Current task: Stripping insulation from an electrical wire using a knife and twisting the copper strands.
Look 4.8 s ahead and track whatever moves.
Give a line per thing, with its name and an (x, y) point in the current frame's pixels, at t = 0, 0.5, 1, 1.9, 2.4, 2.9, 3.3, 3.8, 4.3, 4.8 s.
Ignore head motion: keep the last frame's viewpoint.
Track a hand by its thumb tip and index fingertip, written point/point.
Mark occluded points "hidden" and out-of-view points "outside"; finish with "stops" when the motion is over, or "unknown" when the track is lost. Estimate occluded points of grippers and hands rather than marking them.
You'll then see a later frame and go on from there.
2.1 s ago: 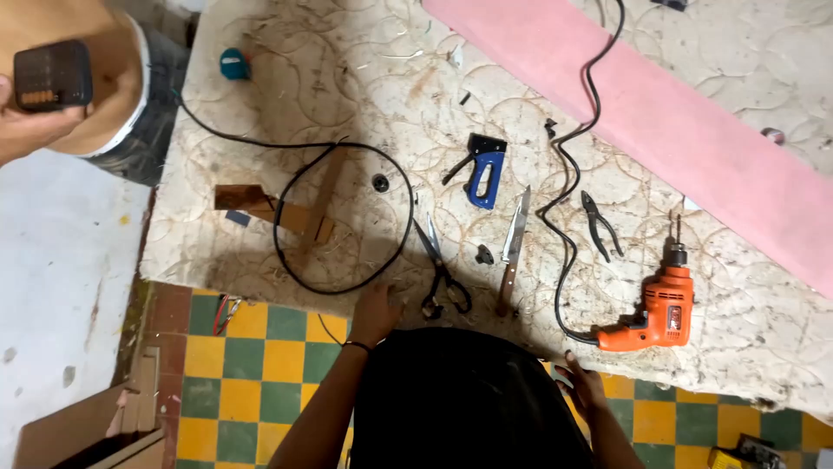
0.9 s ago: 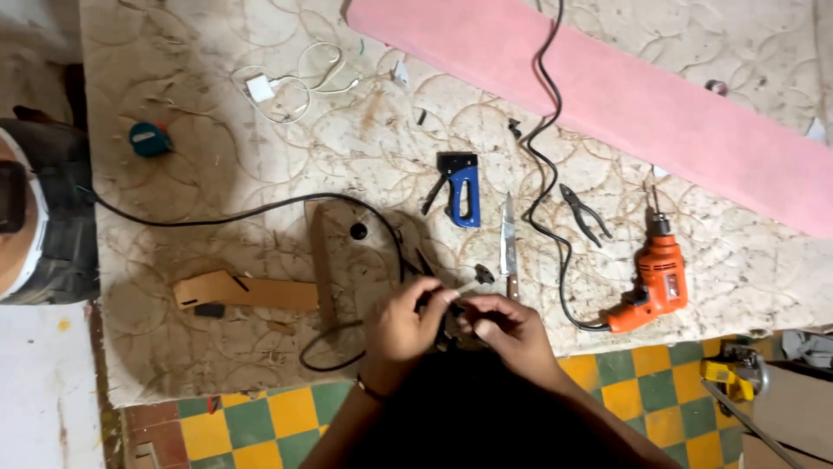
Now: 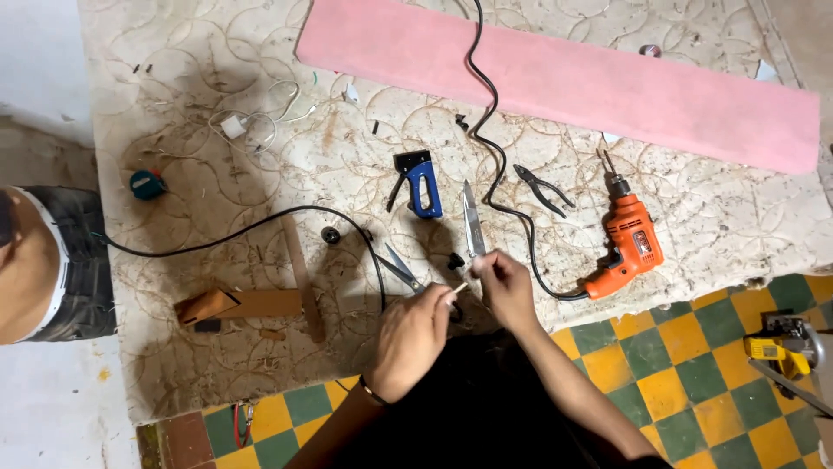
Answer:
black electrical cable with plug: (364, 237) (387, 234) (388, 243) (396, 251) (398, 250) (401, 250) (400, 252) (399, 255) stops
kitchen knife with wooden handle: (476, 244) (523, 256) (485, 305) (490, 321) (485, 327) (490, 344) (488, 349) (489, 364) (488, 355) (487, 382)
left hand: (444, 297)/(450, 295) (453, 284)/(461, 276) (448, 278)/(461, 263) (474, 336)/(503, 305) (472, 344)/(502, 305) (473, 365)/(508, 321) (471, 366)/(508, 326) (468, 384)/(511, 350) (463, 371)/(500, 337) (471, 392)/(499, 372)
right hand: (475, 260)/(473, 275) (508, 288)/(515, 286) (498, 342)/(486, 350) (498, 352)/(505, 376) (500, 353)/(509, 374) (515, 365)/(506, 360) (514, 368)/(515, 367) (516, 378)/(515, 368) (516, 368)/(525, 361) (518, 388)/(524, 375)

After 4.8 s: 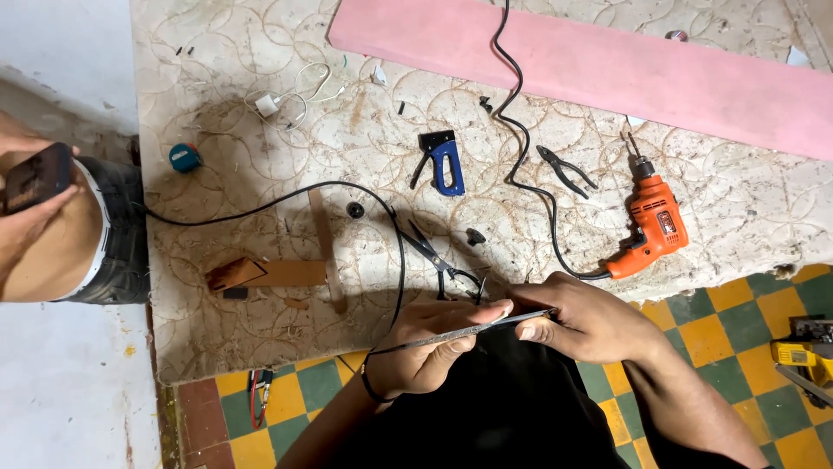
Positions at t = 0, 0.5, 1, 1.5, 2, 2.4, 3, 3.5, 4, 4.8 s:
kitchen knife with wooden handle: (487, 326) (490, 329) (490, 358) (491, 358) (491, 363) (526, 283) (483, 302) (486, 323) (492, 339) (494, 340)
left hand: (472, 336)/(498, 314) (474, 339)/(502, 315) (481, 363)/(505, 341) (487, 363)/(506, 341) (486, 362)/(495, 350) (429, 296)/(454, 277) (443, 317)/(476, 298) (457, 335)/(481, 306) (464, 353)/(481, 332) (463, 357)/(498, 318)
right hand: (518, 333)/(524, 326) (522, 335)/(530, 326) (518, 355)/(532, 342) (522, 352)/(539, 337) (520, 356)/(542, 337) (550, 305)/(550, 318) (514, 317)/(514, 322) (518, 330)/(500, 327) (521, 338)/(540, 334) (525, 341)/(534, 338)

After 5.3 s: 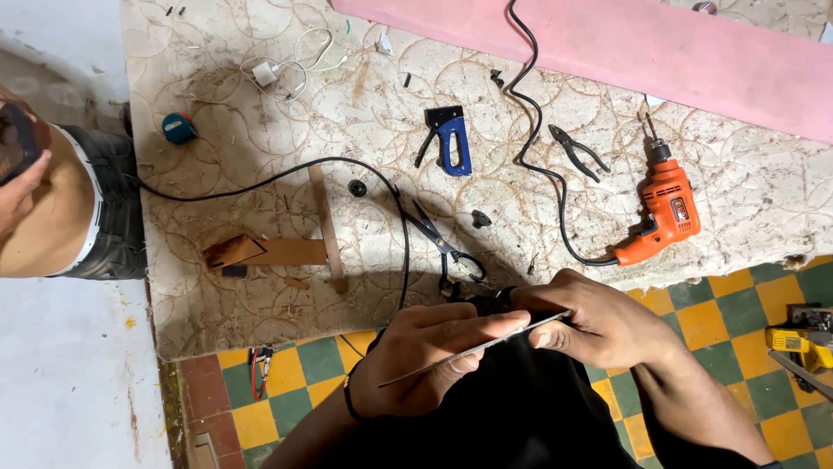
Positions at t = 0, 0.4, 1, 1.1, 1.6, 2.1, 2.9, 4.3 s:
kitchen knife with wooden handle: (501, 339) (502, 358) (497, 354) (497, 355) (499, 357) (500, 365) (519, 334) (529, 300)
left hand: (476, 355)/(514, 320) (491, 373)/(521, 345) (489, 357)/(507, 338) (479, 355)/(514, 335) (477, 367)/(499, 349) (474, 375)/(505, 355) (456, 338)/(481, 320) (446, 325)/(477, 282)
right hand: (533, 340)/(542, 331) (537, 353)/(544, 347) (532, 350)/(545, 343) (533, 349)/(548, 342) (530, 352)/(541, 347) (532, 361)/(549, 346) (536, 342)/(552, 338) (543, 329)/(524, 334)

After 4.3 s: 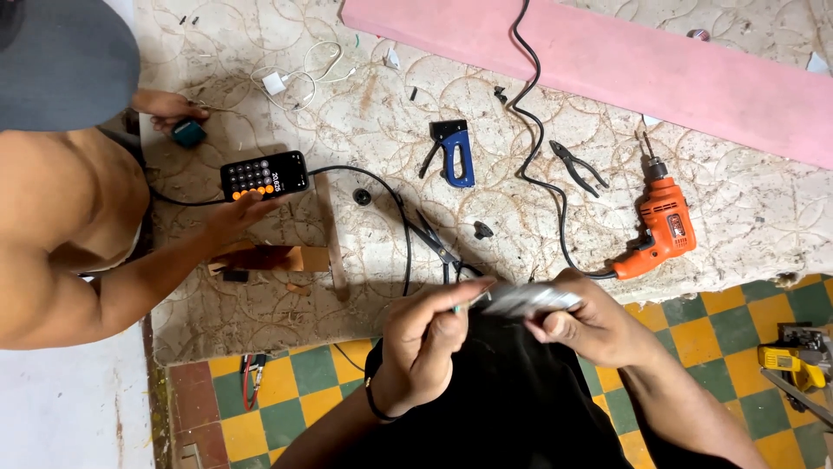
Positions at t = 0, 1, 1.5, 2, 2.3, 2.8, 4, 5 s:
black electrical cable with plug: (394, 198) (391, 193) (385, 191) (380, 185) (379, 186) stops
kitchen knife with wooden handle: (534, 301) (566, 199) (580, 192) (644, 229) (652, 249) (652, 254) (650, 257) (546, 217)
left hand: (455, 323)/(484, 282) (490, 302)/(492, 298) (472, 298)/(476, 297) (486, 305)/(478, 302) (485, 307)/(484, 304) (486, 308)/(480, 308) (482, 306)/(475, 306) (482, 301)/(482, 305)
right hand: (548, 329)/(527, 333) (517, 291)/(510, 306) (516, 297)/(493, 281) (511, 313)/(505, 306) (518, 315)/(507, 309) (512, 315)/(504, 310) (506, 317)/(502, 305) (510, 319)/(498, 320)

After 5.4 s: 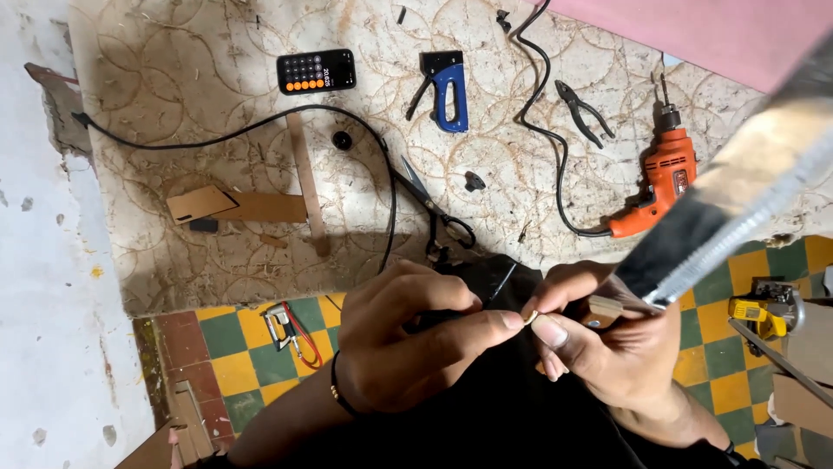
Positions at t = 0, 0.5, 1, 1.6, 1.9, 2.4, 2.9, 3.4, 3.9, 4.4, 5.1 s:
black electrical cable with plug: (380, 141) (374, 139) (367, 138) (369, 141) (370, 143) (368, 141) (366, 142) (363, 141) (349, 139) (357, 133) (370, 134)
kitchen knife with wooden handle: (705, 221) (709, 251) (705, 253) (701, 252) (691, 224) (681, 216) (682, 228) (604, 189) (613, 208) (536, 200) (480, 268)
left hand: (486, 322)/(512, 320) (509, 337)/(506, 325) (493, 327)/(508, 324) (483, 330)/(505, 318) (493, 308)/(503, 304) (508, 300)/(494, 299) (470, 309)/(494, 299) (498, 307)/(498, 304) (459, 323)/(488, 306) (422, 215)/(426, 216) (456, 257)/(466, 244)
right hand: (539, 321)/(538, 309) (535, 315)/(535, 311) (533, 316)/(536, 309) (534, 310)/(529, 309) (527, 307)/(529, 303) (521, 300)/(521, 299) (512, 306)/(511, 302) (521, 316)/(522, 315) (526, 336)/(509, 361) (543, 253)/(536, 266) (515, 302)/(520, 264)

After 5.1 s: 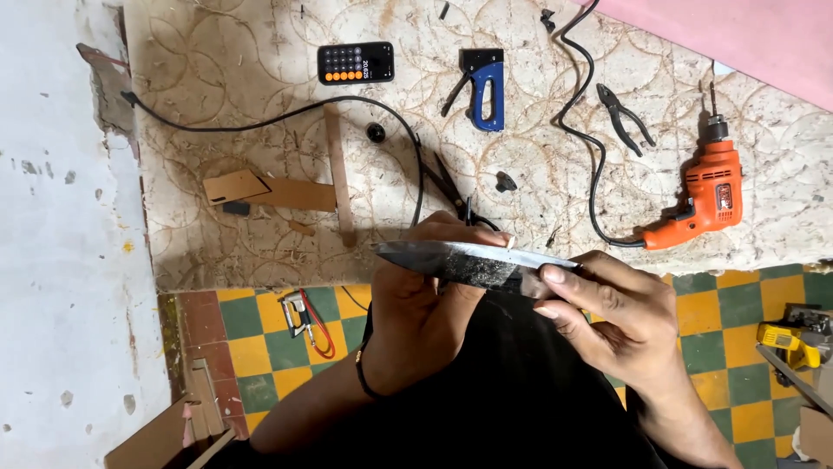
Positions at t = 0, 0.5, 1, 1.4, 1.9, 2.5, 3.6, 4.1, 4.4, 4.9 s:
black electrical cable with plug: (409, 130) (404, 124) (404, 129) (405, 133) (413, 131) (439, 127) (457, 128) stops
kitchen knife with wooden handle: (508, 271) (508, 276) (719, 237) (723, 207) (661, 180) (495, 259) (499, 258) (495, 288) stops
left hand: (485, 257)/(496, 245) (476, 275)/(506, 251) (519, 283)/(510, 265) (537, 273)/(513, 257) (500, 247)/(506, 240) (502, 259)/(529, 238) (498, 283)/(532, 235) (497, 315)/(512, 261) (485, 303)/(513, 258) (481, 301)/(510, 262)
right hand: (540, 308)/(549, 270) (548, 306)/(565, 277) (581, 302)/(617, 198) (542, 262)/(597, 196) (615, 301)/(611, 167) (538, 295)/(554, 250) (553, 284)/(541, 262) (567, 306)/(543, 288) (569, 300)/(546, 285) (583, 290)/(544, 284)

